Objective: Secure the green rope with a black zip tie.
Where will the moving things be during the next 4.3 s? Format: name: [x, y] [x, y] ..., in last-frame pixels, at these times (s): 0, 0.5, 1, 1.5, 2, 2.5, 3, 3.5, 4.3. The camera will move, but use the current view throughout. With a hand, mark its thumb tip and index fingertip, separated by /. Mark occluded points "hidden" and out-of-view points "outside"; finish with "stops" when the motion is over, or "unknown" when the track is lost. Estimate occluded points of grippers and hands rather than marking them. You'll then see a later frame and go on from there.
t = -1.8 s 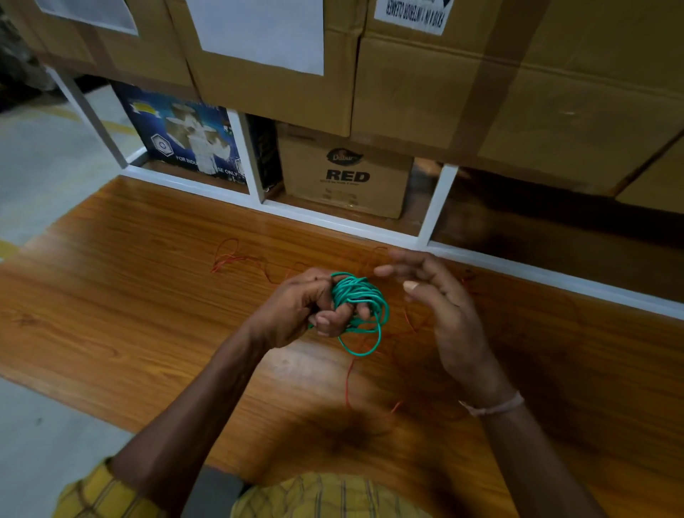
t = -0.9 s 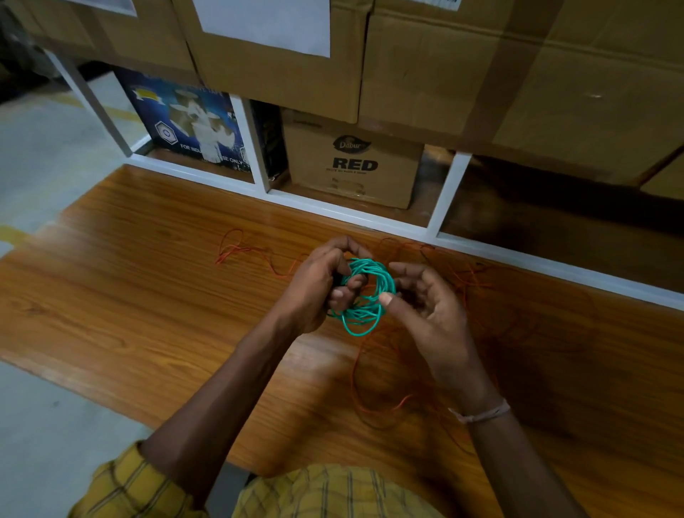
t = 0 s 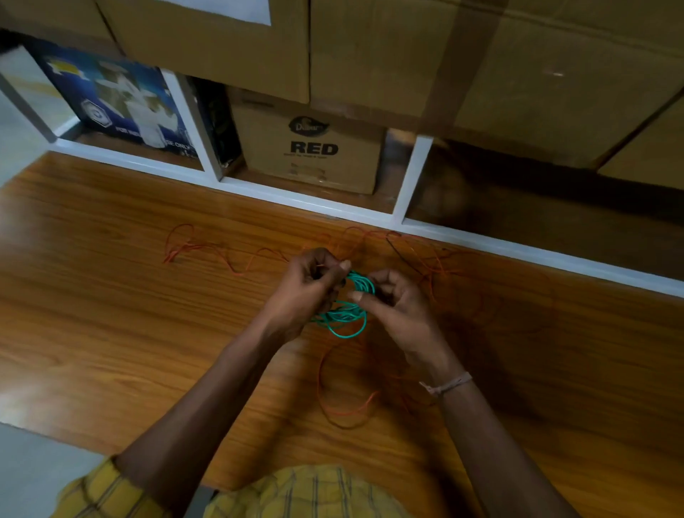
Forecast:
green rope: [348, 305] [351, 292] [367, 286] [378, 281] [378, 282] [371, 285] [347, 301] [341, 313] [344, 309]
black zip tie: hidden hidden [443, 259] [443, 259] [439, 260] [435, 231] [363, 294] [339, 288] [345, 286]
left hand: [347, 265]/[340, 277] [342, 258]/[334, 268] [359, 252]/[351, 261] [368, 249]/[362, 259] [366, 249]/[361, 260] [355, 251]/[353, 262] [328, 260]/[327, 273] [328, 264]/[329, 280] [337, 260]/[336, 273]
right hand: [353, 296]/[360, 284] [435, 284]/[444, 268] [451, 265]/[449, 265] [467, 271]/[462, 274] [440, 263]/[441, 262] [435, 241]/[429, 226] [360, 296]/[364, 290] [352, 286]/[356, 288] [368, 286]/[363, 284]

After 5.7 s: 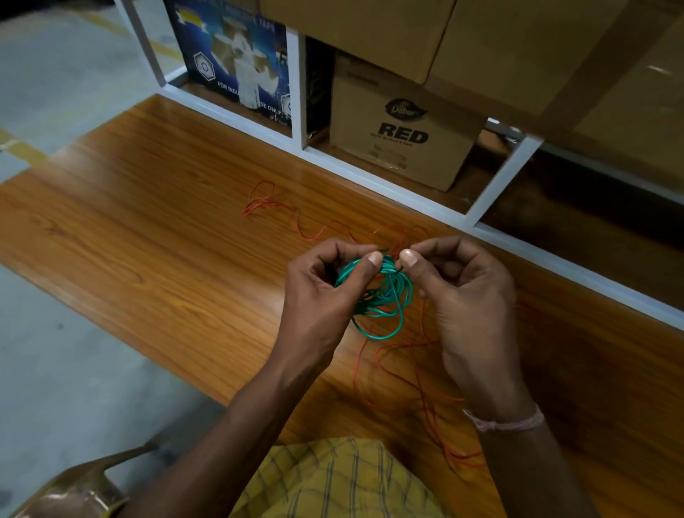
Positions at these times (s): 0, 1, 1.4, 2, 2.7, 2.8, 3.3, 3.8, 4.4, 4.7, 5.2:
green rope: [383, 293] [394, 295] [396, 298] [399, 305] [400, 304] [400, 304] [407, 310] [393, 316] [388, 317] [392, 313] [378, 297]
black zip tie: [393, 262] [405, 261] [409, 262] [414, 267] [416, 267] [417, 266] [425, 271] [422, 273] [421, 274] [419, 271] [397, 259]
left hand: [371, 260]/[374, 258] [388, 262]/[391, 257] [392, 265]/[396, 262] [393, 266]/[397, 263] [395, 266]/[398, 264] [396, 267]/[399, 265] [406, 274]/[414, 271] [401, 271]/[409, 275] [403, 281]/[405, 282] [410, 277]/[406, 277] [388, 263]/[384, 263]
right hand: [410, 256]/[418, 250] [420, 268]/[418, 263] [422, 267]/[422, 264] [425, 275]/[423, 270] [428, 270]/[425, 268] [428, 271]/[425, 269] [432, 271]/[438, 245] [430, 265]/[431, 267] [425, 258]/[422, 264] [430, 255]/[428, 257] [468, 230]/[459, 232]

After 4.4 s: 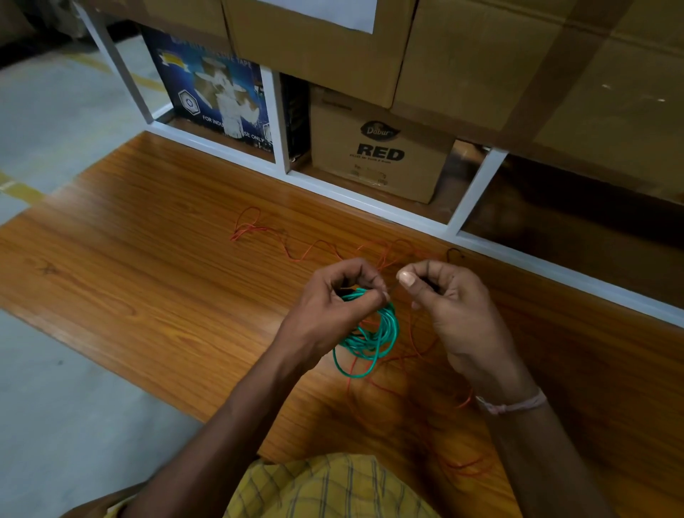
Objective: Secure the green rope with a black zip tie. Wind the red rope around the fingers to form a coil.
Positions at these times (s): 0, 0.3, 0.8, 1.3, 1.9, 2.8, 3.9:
green rope: [370, 332] [374, 328] [361, 313] [360, 228] [357, 217] [336, 214] [336, 214]
red rope: [404, 359] [404, 359] [404, 359] [404, 359] [404, 359] [201, 251] [194, 261]
black zip tie: [393, 289] [393, 286] [373, 276] [366, 189] [370, 199] [335, 199] [335, 199]
left hand: [380, 297]/[382, 297] [387, 292]/[383, 293] [367, 280]/[363, 280] [352, 201]/[354, 205] [310, 239]/[318, 235] [224, 256]/[228, 261] [177, 248]/[185, 253]
right hand: [399, 273]/[396, 279] [405, 270]/[403, 272] [442, 242]/[433, 245] [378, 216]/[375, 213] [375, 213]/[374, 218] [281, 259]/[285, 234] [311, 236]/[302, 250]

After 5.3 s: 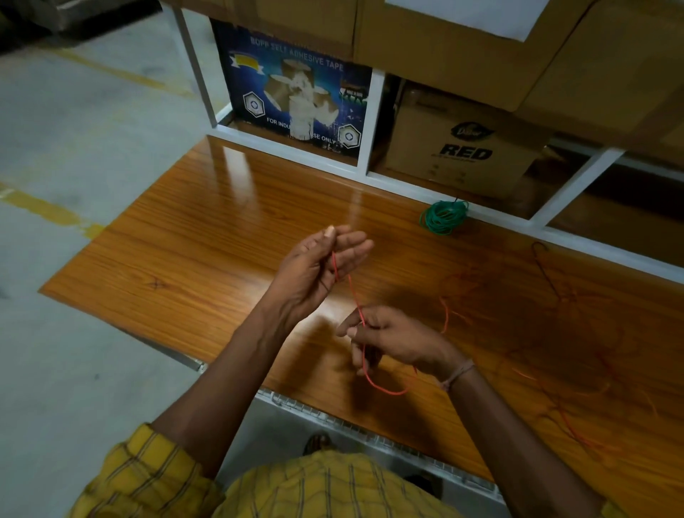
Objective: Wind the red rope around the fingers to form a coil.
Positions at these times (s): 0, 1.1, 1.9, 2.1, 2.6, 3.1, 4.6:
red rope: [360, 315] [370, 283] [372, 284] [352, 282] [350, 264] [370, 288] [357, 246]
left hand: [334, 232]/[353, 230] [364, 288]/[383, 298] [365, 280]/[377, 286] [354, 269]/[387, 278] [347, 236]/[356, 230] [371, 278]/[395, 290] [345, 215]/[385, 222]
right hand: [349, 329]/[342, 333] [406, 245]/[400, 263] [413, 266]/[414, 272] [414, 245]/[413, 252] [362, 359]/[364, 351] [437, 248]/[436, 252] [388, 329]/[391, 342]

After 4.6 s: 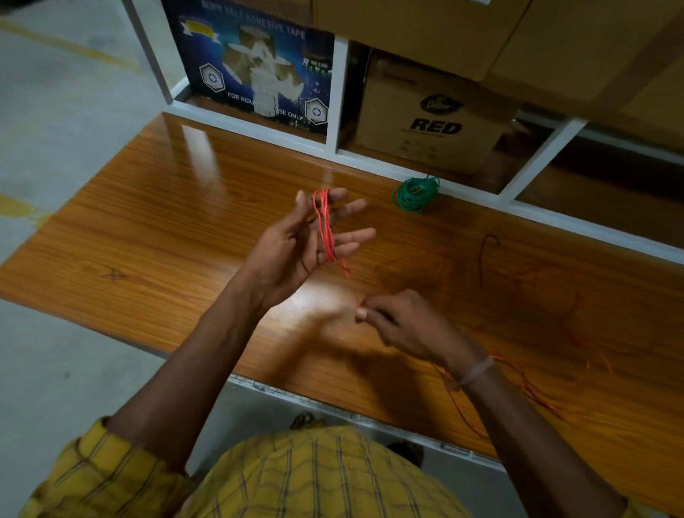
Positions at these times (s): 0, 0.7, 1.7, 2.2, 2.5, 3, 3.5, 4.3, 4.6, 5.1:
red rope: [325, 226] [350, 261] [346, 265] [338, 238] [357, 249] [362, 266] [338, 225] [366, 248] [369, 230] [433, 270]
left hand: [308, 194]/[351, 200] [321, 216]/[386, 252] [330, 221]/[380, 254] [290, 195]/[373, 218] [324, 206]/[377, 223] [318, 213]/[400, 251] [298, 176]/[363, 197] [311, 193]/[406, 233] [315, 180]/[396, 205] [406, 203]/[472, 260]
right hand: [359, 309]/[362, 322] [396, 226]/[397, 237] [409, 192]/[403, 201] [352, 287]/[355, 312] [361, 299]/[367, 312] [397, 224]/[400, 231] [358, 318]/[364, 320] [401, 234]/[395, 250] [368, 315]/[369, 329] [477, 226]/[477, 226]

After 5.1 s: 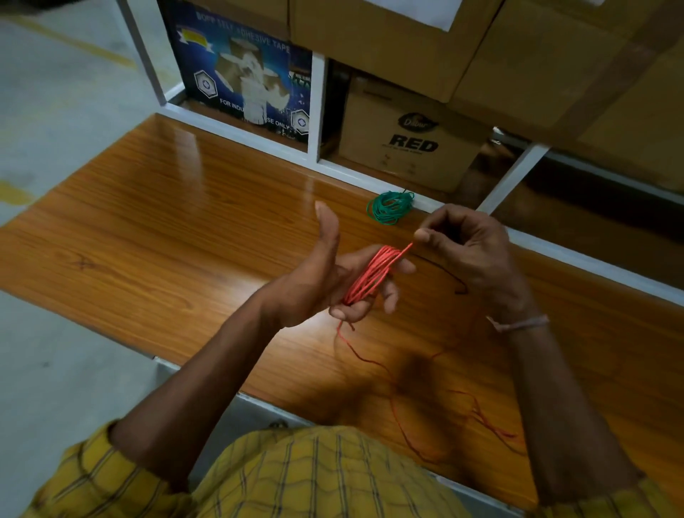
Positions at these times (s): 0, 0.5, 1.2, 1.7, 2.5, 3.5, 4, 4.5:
red rope: [371, 274] [397, 237] [413, 283] [390, 243] [397, 241] [395, 268] [385, 244] [400, 305]
left hand: [331, 205]/[410, 269] [333, 187]/[422, 205] [384, 223]/[454, 267] [351, 192]/[413, 220] [349, 178]/[442, 223] [354, 206]/[434, 257] [391, 213]/[406, 240] [406, 267]/[428, 301]
right hand: [418, 235]/[419, 235] [390, 303]/[388, 317] [430, 245]/[428, 257] [412, 338]/[403, 344] [406, 269]/[396, 283] [418, 252]/[410, 261] [408, 317]/[416, 328] [462, 235]/[461, 238]

